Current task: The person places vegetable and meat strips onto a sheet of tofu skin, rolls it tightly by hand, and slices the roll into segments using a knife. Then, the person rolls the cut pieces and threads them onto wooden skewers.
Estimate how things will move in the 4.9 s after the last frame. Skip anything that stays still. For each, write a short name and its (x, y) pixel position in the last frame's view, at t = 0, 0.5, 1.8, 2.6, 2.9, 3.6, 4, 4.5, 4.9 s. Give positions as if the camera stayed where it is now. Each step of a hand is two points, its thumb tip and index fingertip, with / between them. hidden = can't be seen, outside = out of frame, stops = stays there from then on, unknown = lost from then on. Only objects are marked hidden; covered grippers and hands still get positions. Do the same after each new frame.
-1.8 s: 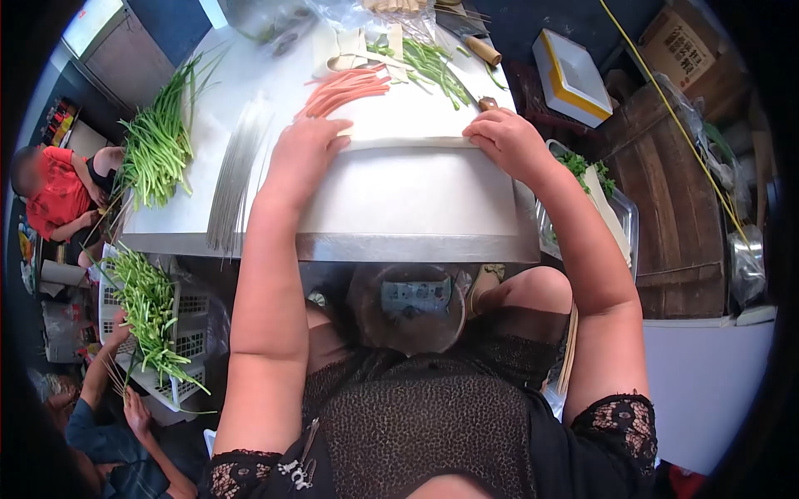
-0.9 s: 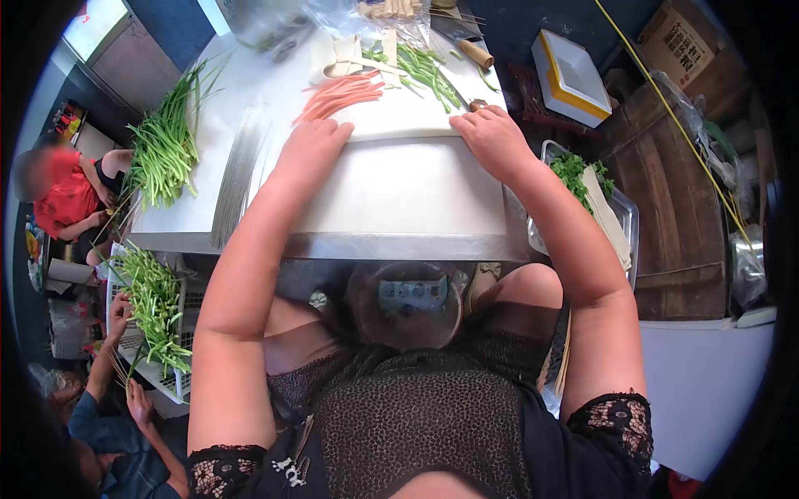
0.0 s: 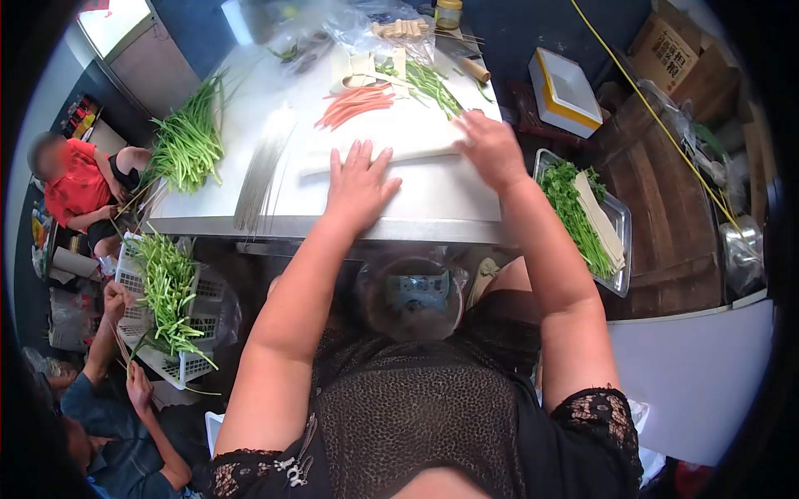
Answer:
wooden-handled knife: (464, 115) (495, 143) (482, 138) (408, 200) (404, 199) (401, 200) (433, 223) (439, 196) (436, 197)
left hand: (396, 182)/(386, 149) (397, 182)/(386, 151) (391, 181)/(379, 150) (384, 177)/(379, 150) (385, 177)/(379, 149) (382, 176)/(393, 154) (380, 177)/(393, 155) (379, 180)/(392, 156) (404, 168)/(419, 145)
right hand: (461, 144)/(458, 127) (507, 171)/(509, 148) (473, 133)/(469, 135) (398, 219)/(406, 187) (395, 218)/(404, 186) (395, 212)/(396, 180) (434, 246)/(430, 209) (439, 213)/(438, 177) (439, 208)/(437, 173)

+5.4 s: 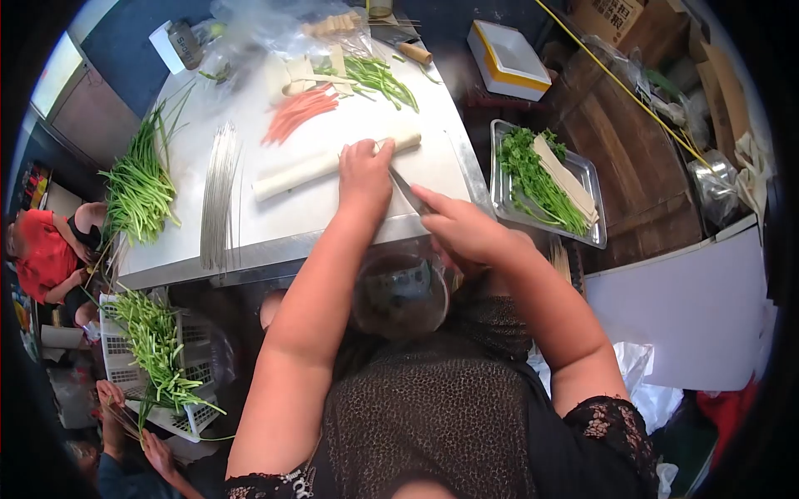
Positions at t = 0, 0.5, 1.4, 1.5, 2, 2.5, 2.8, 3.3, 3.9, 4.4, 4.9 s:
long tofu skin roll: (336, 162) (338, 163) (337, 162) (334, 162) (330, 164) (320, 170) (317, 171) (318, 170) (320, 169) (322, 168) (327, 165)
wooden-handled knife: (422, 212) (426, 182) (383, 185) (379, 185) (375, 184) (350, 175) (310, 211) (303, 212) (305, 214) (315, 210) (331, 212)
left hand: (381, 164)/(390, 142) (381, 165)/(391, 143) (333, 184)/(300, 133) (335, 185)/(307, 135) (348, 176)/(352, 151) (281, 173)/(258, 140) (246, 191)/(226, 168) (290, 195)/(288, 175) (290, 197)/(290, 177) (289, 197)/(291, 177) (301, 191)/(296, 163)
right hand: (429, 221)/(414, 187) (432, 199)/(419, 165) (389, 201)/(381, 166) (385, 202)/(379, 168) (376, 201)/(372, 168) (355, 194)/(353, 156) (314, 229)/(314, 191) (309, 230)/(310, 195) (308, 229)/(308, 194) (318, 226)/(317, 187) (335, 227)/(335, 191)

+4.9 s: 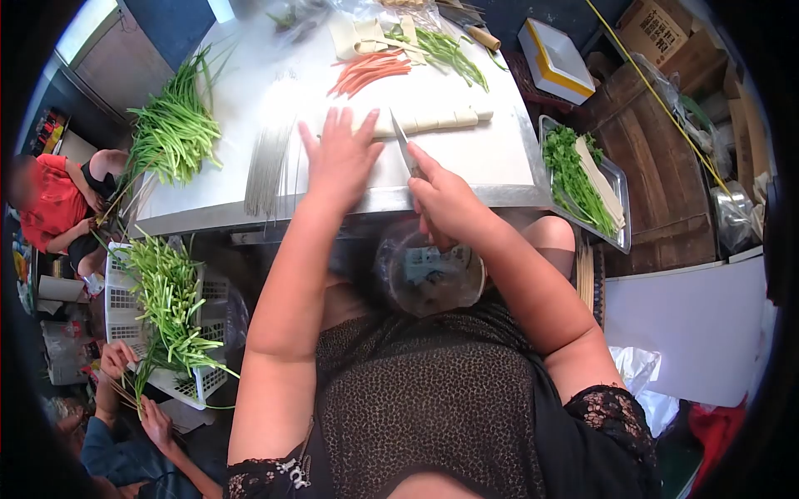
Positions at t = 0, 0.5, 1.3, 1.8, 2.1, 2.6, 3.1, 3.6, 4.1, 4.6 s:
long tofu skin roll: (402, 125) (406, 126) (399, 126) (402, 123) (408, 121) (406, 123) (423, 124) stops
wooden-handled knife: (412, 168) (402, 143) (361, 167) (362, 148) (523, 146) (493, 89) stops
small tofu skin roll piece: (484, 115) (484, 115) (484, 115) (484, 115) (484, 115) (484, 115) (487, 113) (499, 145) (504, 154) (499, 165)
left hand: (373, 146)/(371, 117) (383, 152)/(381, 122) (341, 152)/(329, 124) (340, 149)/(336, 133) (340, 149)/(330, 126) (343, 150)/(320, 116) (395, 117)/(380, 72) (490, 138)/(493, 125) (495, 166)/(493, 156) (500, 178)/(497, 160)
right hand: (414, 184)/(411, 150) (401, 156)/(398, 126) (366, 184)/(362, 151) (362, 162)/(363, 132) (513, 160)/(517, 143) (501, 105)/(502, 96) (491, 106)/(487, 100) (507, 158)/(504, 151) (519, 146)/(517, 136) (508, 176)/(505, 162)

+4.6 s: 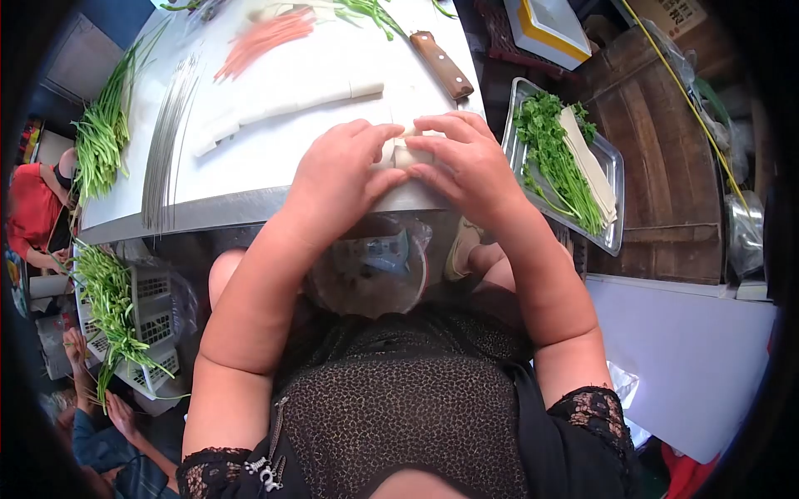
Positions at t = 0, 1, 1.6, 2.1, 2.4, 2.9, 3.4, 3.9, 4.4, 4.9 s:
small tofu skin roll piece: (402, 150) (409, 183) (411, 188) (408, 183) (405, 178) (404, 180) (416, 182) (408, 185) (414, 172) (408, 154)
left hand: (401, 170)/(397, 144) (384, 193)/(396, 167) (391, 183)/(401, 170) (391, 186)/(398, 177) (384, 187)/(389, 175) (402, 194)/(397, 176) (399, 198)/(398, 184) (399, 197)/(394, 184) (402, 186)/(395, 174) (405, 171)/(400, 148)
right hand: (420, 165)/(415, 144) (428, 205)/(434, 190) (428, 207)/(437, 198) (425, 189)/(428, 176) (422, 177)/(423, 166) (424, 184)/(424, 174) (421, 198)/(421, 166) (425, 192)/(429, 180) (427, 181)/(422, 165) (423, 169)/(424, 154)

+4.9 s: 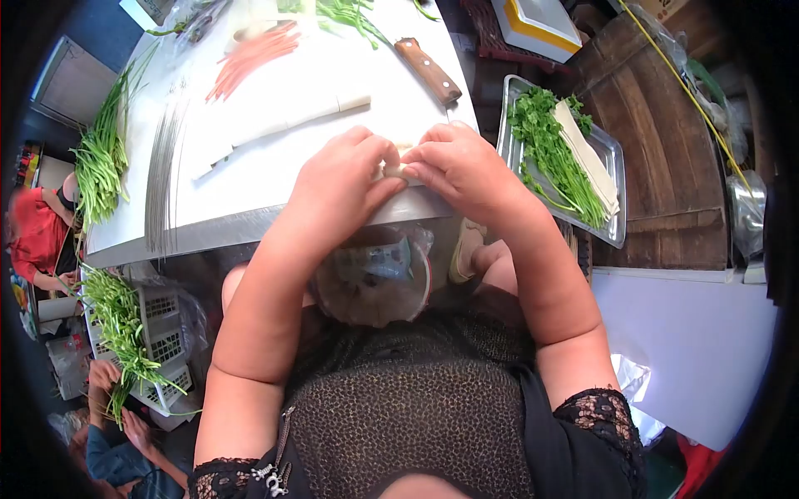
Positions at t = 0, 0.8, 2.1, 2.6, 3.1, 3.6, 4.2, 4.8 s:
small tofu skin roll piece: (398, 165) (403, 166) (396, 150) (420, 254) (358, 174) stops
left hand: (395, 182)/(390, 159) (399, 182)/(395, 154) (365, 167)/(382, 117) (403, 264)/(422, 247) (351, 189)/(348, 163) (359, 188)/(354, 165) (360, 180)/(353, 158) (360, 179)/(350, 160)
right hand: (415, 178)/(414, 163) (414, 171)/(412, 157) (403, 148)/(387, 144) (569, 266)/(558, 247) (549, 299)/(553, 300) (558, 312)/(562, 317) (442, 293)/(434, 264) (438, 286)/(432, 258)

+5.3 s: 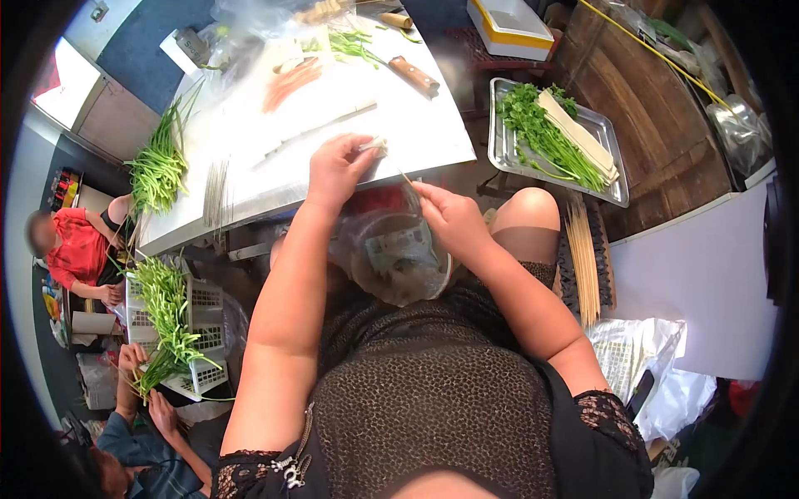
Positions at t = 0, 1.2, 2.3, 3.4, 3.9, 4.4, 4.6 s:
small tofu skin roll piece: (376, 147) (406, 91) stops
small tofu skin roll piece: (365, 106) (365, 106) (375, 123) (388, 153) (381, 148) (387, 143) (391, 144)
wooden skewer: (418, 192) (437, 119) hidden (416, 97) stops
left hand: (374, 152)/(368, 140) (339, 103)/(337, 90) (364, 120)/(366, 107) (377, 155)/(374, 147) (376, 146)/(370, 143) stops
right hand: (422, 200)/(414, 183) (401, 91)/(404, 78) (384, 128)/(380, 119) (394, 145)/(377, 124) (391, 142)/(386, 138) (386, 142)/(379, 125) (391, 143)/(388, 132)

